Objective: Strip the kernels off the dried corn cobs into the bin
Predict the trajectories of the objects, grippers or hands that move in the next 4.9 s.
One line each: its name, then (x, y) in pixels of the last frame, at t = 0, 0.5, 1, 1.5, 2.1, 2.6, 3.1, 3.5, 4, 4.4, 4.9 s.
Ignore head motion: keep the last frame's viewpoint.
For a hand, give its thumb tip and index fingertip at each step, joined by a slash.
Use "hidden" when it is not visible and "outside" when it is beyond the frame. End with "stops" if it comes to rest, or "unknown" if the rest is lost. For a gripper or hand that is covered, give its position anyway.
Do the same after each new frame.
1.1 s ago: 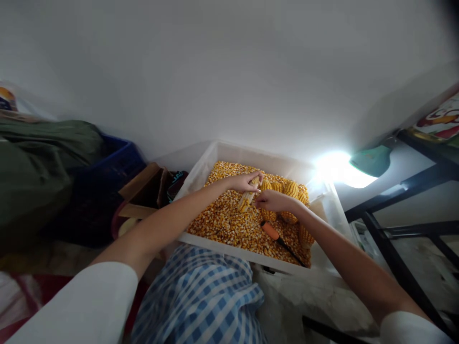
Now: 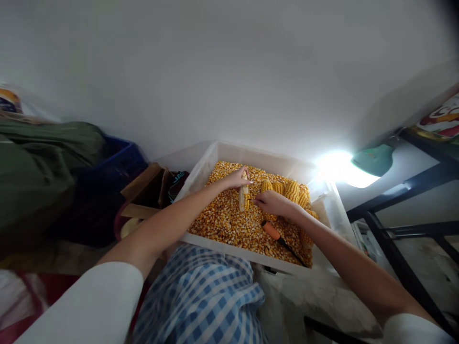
mostly stripped corn cob: (245, 191) (246, 192) (245, 192) (251, 190) (249, 187) (248, 183) (245, 189) stops
small green-handled pick: (255, 200) (254, 199) (259, 195) (259, 189) (262, 187) (266, 182) (261, 195) (258, 201) (256, 200) (254, 203) (253, 202)
left hand: (253, 183)/(249, 176) (253, 183)/(250, 176) (254, 183)/(251, 176) (258, 182)/(256, 175) (256, 179)/(254, 170) (254, 173)/(250, 165) (253, 190)/(250, 172) (253, 183)/(250, 172) (252, 187)/(248, 171) (251, 184)/(248, 171) (251, 187)/(252, 173)
right hand: (255, 202)/(259, 207) (256, 201)/(258, 206) (257, 196)/(262, 202) (248, 196)/(251, 194) (251, 194)/(257, 194) (256, 190)/(263, 191) (257, 197)/(258, 199) (254, 202)/(260, 206) stops

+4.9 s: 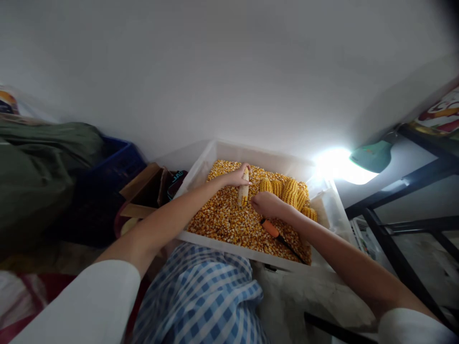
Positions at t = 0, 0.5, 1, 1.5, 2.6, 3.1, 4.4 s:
mostly stripped corn cob: (244, 187) (245, 189) (242, 188) (242, 189) (243, 185) (249, 182) (248, 179)
small green-handled pick: (251, 201) (252, 202) (251, 201) (249, 201) (255, 188) (260, 182) hidden
left hand: (250, 185)/(250, 171) (252, 189)/(255, 176) (248, 183)/(246, 172) (248, 183)/(247, 172) (247, 178)/(245, 169) (250, 172)/(244, 164) (252, 173)/(246, 164)
right hand: (253, 203)/(256, 207) (252, 204)/(256, 209) (251, 202)/(256, 207) (250, 203)/(253, 208) (254, 192)/(261, 200) (250, 186)/(257, 190) unknown

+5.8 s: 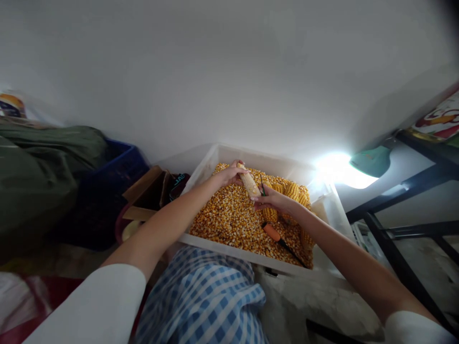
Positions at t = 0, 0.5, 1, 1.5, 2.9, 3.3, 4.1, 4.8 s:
mostly stripped corn cob: (249, 183) (252, 186) (251, 184) (253, 178) (249, 179) (234, 184) (256, 178) (242, 178)
orange-handled screwdriver: (280, 241) (280, 241) (280, 241) (280, 241) (280, 241) (280, 241) (273, 219) (265, 197)
small green-handled pick: (263, 187) (263, 188) (264, 186) hidden (254, 182) (259, 191) (251, 199) (251, 199)
left hand: (250, 173)/(244, 165) (254, 178)/(250, 169) (252, 176)/(248, 166) (251, 177)/(249, 161) (252, 158)/(260, 163) (249, 171)/(247, 176) (250, 187)/(256, 174) (237, 177)/(242, 171)
right hand: (256, 200)/(257, 193) (251, 197)/(255, 193) (255, 190)/(256, 191) (260, 185)/(257, 188) (246, 206)/(254, 192) (252, 192)/(255, 191) unknown

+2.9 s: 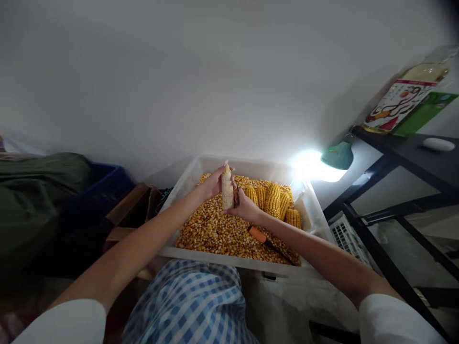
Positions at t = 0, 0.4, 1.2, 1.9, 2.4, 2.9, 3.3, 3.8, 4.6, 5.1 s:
mostly stripped corn cob: (227, 187) (216, 193) (237, 185) (223, 187) (225, 194) (226, 196) (228, 197) (230, 193) (259, 182) (256, 180)
orange-handled screwdriver: (266, 242) (266, 242) (255, 222) (244, 202) (245, 189) (245, 189) (244, 190) (246, 185) (273, 168) (272, 171)
small green-handled pick: (236, 189) (242, 197) (236, 205) stops
left hand: (227, 167)/(236, 170) (229, 179)/(228, 184) (231, 194)/(238, 181) (218, 186)/(223, 179) (231, 182)/(227, 178) (228, 173)/(229, 179) (235, 175)/(233, 184) (231, 166)/(234, 178) (267, 159)/(266, 169) (266, 155)/(265, 170)
right hand: (227, 213)/(235, 199) (231, 199)/(237, 197) unknown

